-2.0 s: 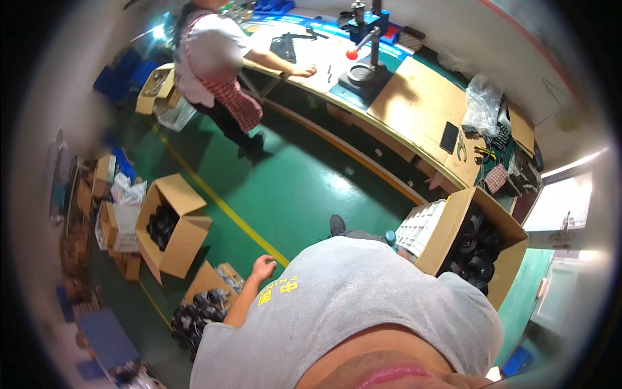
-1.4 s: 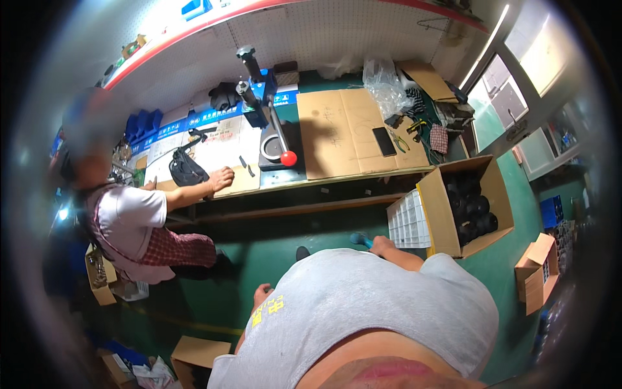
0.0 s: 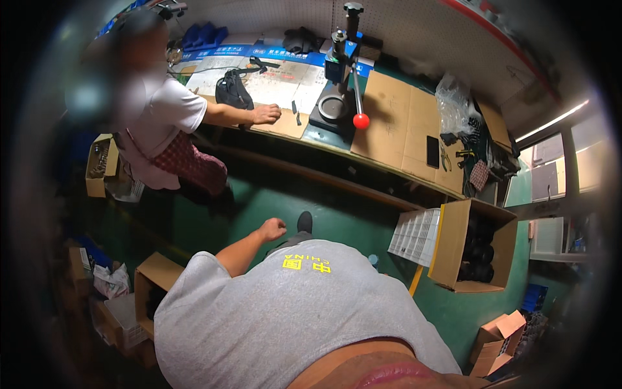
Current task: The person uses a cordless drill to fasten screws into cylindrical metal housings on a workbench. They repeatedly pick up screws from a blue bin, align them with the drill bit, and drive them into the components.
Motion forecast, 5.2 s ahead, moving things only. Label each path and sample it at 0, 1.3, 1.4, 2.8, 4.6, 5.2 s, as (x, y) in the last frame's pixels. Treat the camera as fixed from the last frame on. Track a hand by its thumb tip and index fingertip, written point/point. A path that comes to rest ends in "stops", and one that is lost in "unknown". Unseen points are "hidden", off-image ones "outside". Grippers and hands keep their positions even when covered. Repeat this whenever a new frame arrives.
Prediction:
teal cordless drill: (373, 260) (358, 332) (358, 334) hidden hidden (543, 269)
left hand: (285, 231)/(284, 226) (307, 233)/(313, 223) (312, 236)/(317, 228) (403, 291)/(400, 288) (527, 270)/(525, 267) (543, 270)/(542, 266)
right hand: (379, 269)/(386, 269) (338, 347)/(340, 353) (341, 345)/(342, 351) (466, 328)/(466, 330) (504, 328)/(503, 329) (524, 321)/(523, 321)

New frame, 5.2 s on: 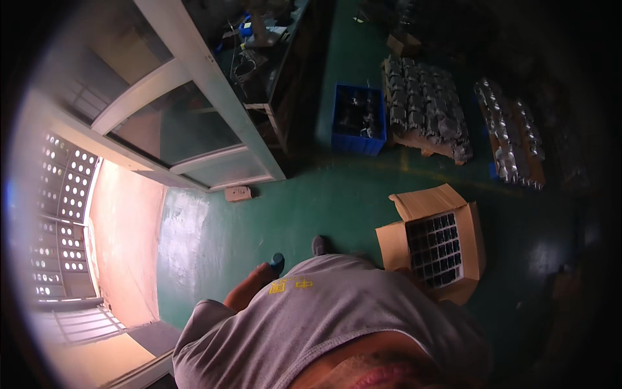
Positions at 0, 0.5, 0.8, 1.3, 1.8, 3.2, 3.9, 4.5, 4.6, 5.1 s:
teal cordless drill: (277, 264) (292, 142) (303, 95) (303, 56) (308, 41) outside outside outside outside outside
left hand: (277, 276)/(271, 276) (294, 152)/(289, 154) (304, 103)/(298, 106) (300, 59)/(298, 61) (307, 44)/(304, 46) outside outside outside outside outside
right hand: (390, 272)/(391, 274) (376, 198)/(377, 199) (374, 127)/(376, 130) (348, 75)/(350, 78) (364, 80)/(365, 83) (348, 8)/(347, 8) outside outside outside outside

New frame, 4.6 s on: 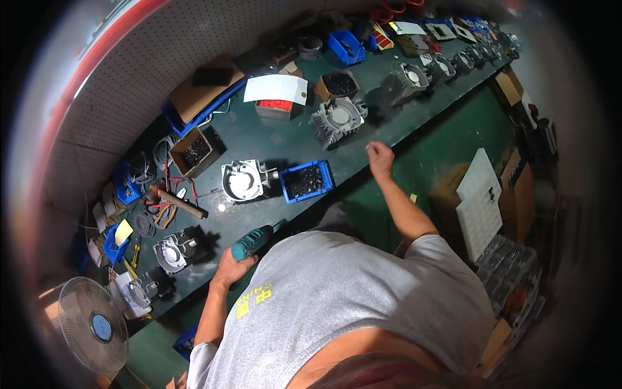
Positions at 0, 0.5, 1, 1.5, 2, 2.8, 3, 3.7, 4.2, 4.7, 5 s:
teal cordless drill: (252, 242) (275, 252) (288, 220) (326, 157) (380, 127) (394, 105) (389, 105) (392, 81) (399, 71) (415, 44) (415, 44)
finned metal housing with green wire: (409, 81) (409, 81) (409, 81) (409, 81) (409, 81) (409, 81) (409, 81) (405, 82) (399, 86) stops
small black screw: hidden hidden hidden (393, 114) (420, 91) (439, 90) (439, 94) hidden hidden hidden hidden
left hand: (254, 259)/(251, 252) (286, 267)/(278, 262) (308, 235)/(298, 230) (341, 172)/(336, 164) (396, 140)/(389, 133) (409, 118)/(405, 115) (406, 119)/(401, 117) (406, 93)/(398, 90) (412, 82)/(404, 79) (422, 53)/(413, 47) (422, 53)/(413, 48)
right hand: (369, 146)/(371, 144) (340, 89)/(335, 88) (341, 82)/(342, 81) (400, 115)/(395, 113) (424, 92)/(419, 90) (441, 90)/(436, 89) (441, 92)/(435, 92) (414, 79)/(414, 64) (411, 81)/(407, 70) stops

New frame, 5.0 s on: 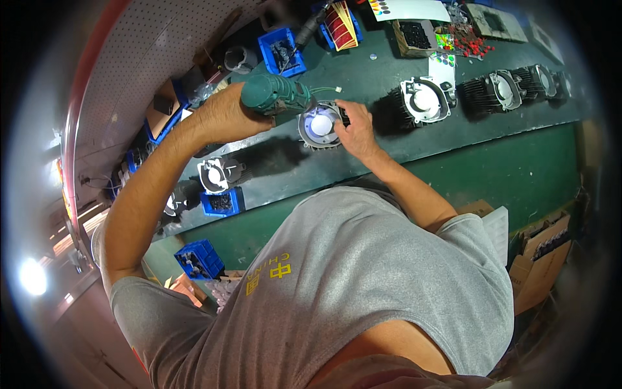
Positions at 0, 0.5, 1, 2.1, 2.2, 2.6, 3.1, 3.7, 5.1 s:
teal cordless drill: (274, 96) (272, 104) (231, 181) (230, 197) (233, 198) (241, 220) (223, 202) (237, 189) (258, 205)
small black screw: hidden hidden hidden hidden hidden hidden (263, 89) (304, 95) hidden
left hand: (269, 123)/(277, 102) (271, 131)/(266, 107) (248, 187)/(243, 179) (243, 201)/(240, 192) (245, 203)/(242, 194) (253, 224)/(249, 218) (237, 204)/(233, 196) (255, 198)/(254, 187) (272, 212)/(267, 209)
right hand: (339, 123)/(338, 103) (340, 122)/(338, 103) (314, 82)/(309, 71) (273, 70)/(272, 67) (266, 78)/(264, 76) (266, 87)/(265, 89) (263, 89)/(263, 84) (308, 95)/(304, 91) (328, 133)/(308, 99)

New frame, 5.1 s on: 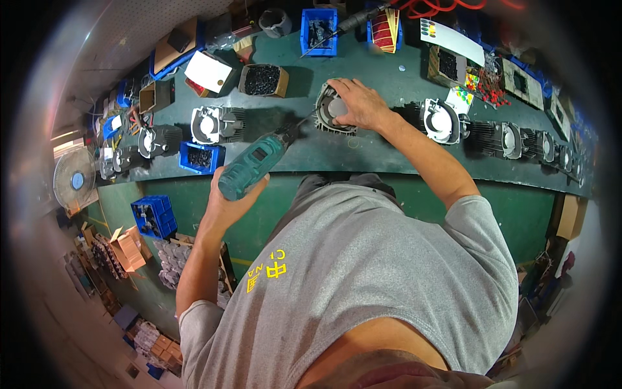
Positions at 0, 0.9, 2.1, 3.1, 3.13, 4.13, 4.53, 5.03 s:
teal cordless drill: (253, 165) (281, 85) (250, 161) (194, 201) (194, 201) (223, 176) (260, 171) (245, 175)
finned metal housing with green wire: (337, 108) (335, 108) (350, 112) (339, 113) stops
small black screw: hidden hidden hidden hidden hidden (320, 93) (366, 91) (355, 102)
left hand: (266, 177)/(261, 172) (275, 112)/(275, 90) (259, 174)/(249, 162) (204, 200)/(199, 198) (204, 200)/(199, 197) (238, 183)/(235, 174) (279, 180)/(276, 167) (269, 189)/(266, 173)
right hand: (340, 119)/(333, 81) (338, 120)/(331, 82) (329, 92)/(330, 67) (282, 78)/(284, 75) (282, 79)/(283, 75) (321, 93)/(321, 88) (371, 85)/(369, 81) (360, 100)/(354, 91)

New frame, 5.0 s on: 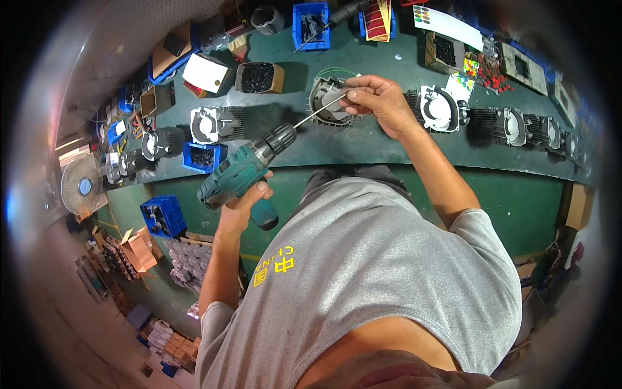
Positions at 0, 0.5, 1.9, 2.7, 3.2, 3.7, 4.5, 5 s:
teal cordless drill: (241, 172) (224, 176) (248, 143) (269, 130) (270, 132) (269, 132) (267, 125) (260, 134)
small black screw: (347, 93) (310, 97) hidden hidden hidden hidden hidden hidden
left hand: (265, 185)/(262, 169) (245, 187)/(242, 173) (253, 165)/(250, 148) (267, 152)/(260, 127) (267, 156)/(261, 130) (270, 154)/(261, 125) (267, 151)/(259, 125) (260, 158)/(248, 131)
right hand: (352, 92)/(346, 82) (342, 112)/(322, 81) (338, 117)/(319, 88) stops

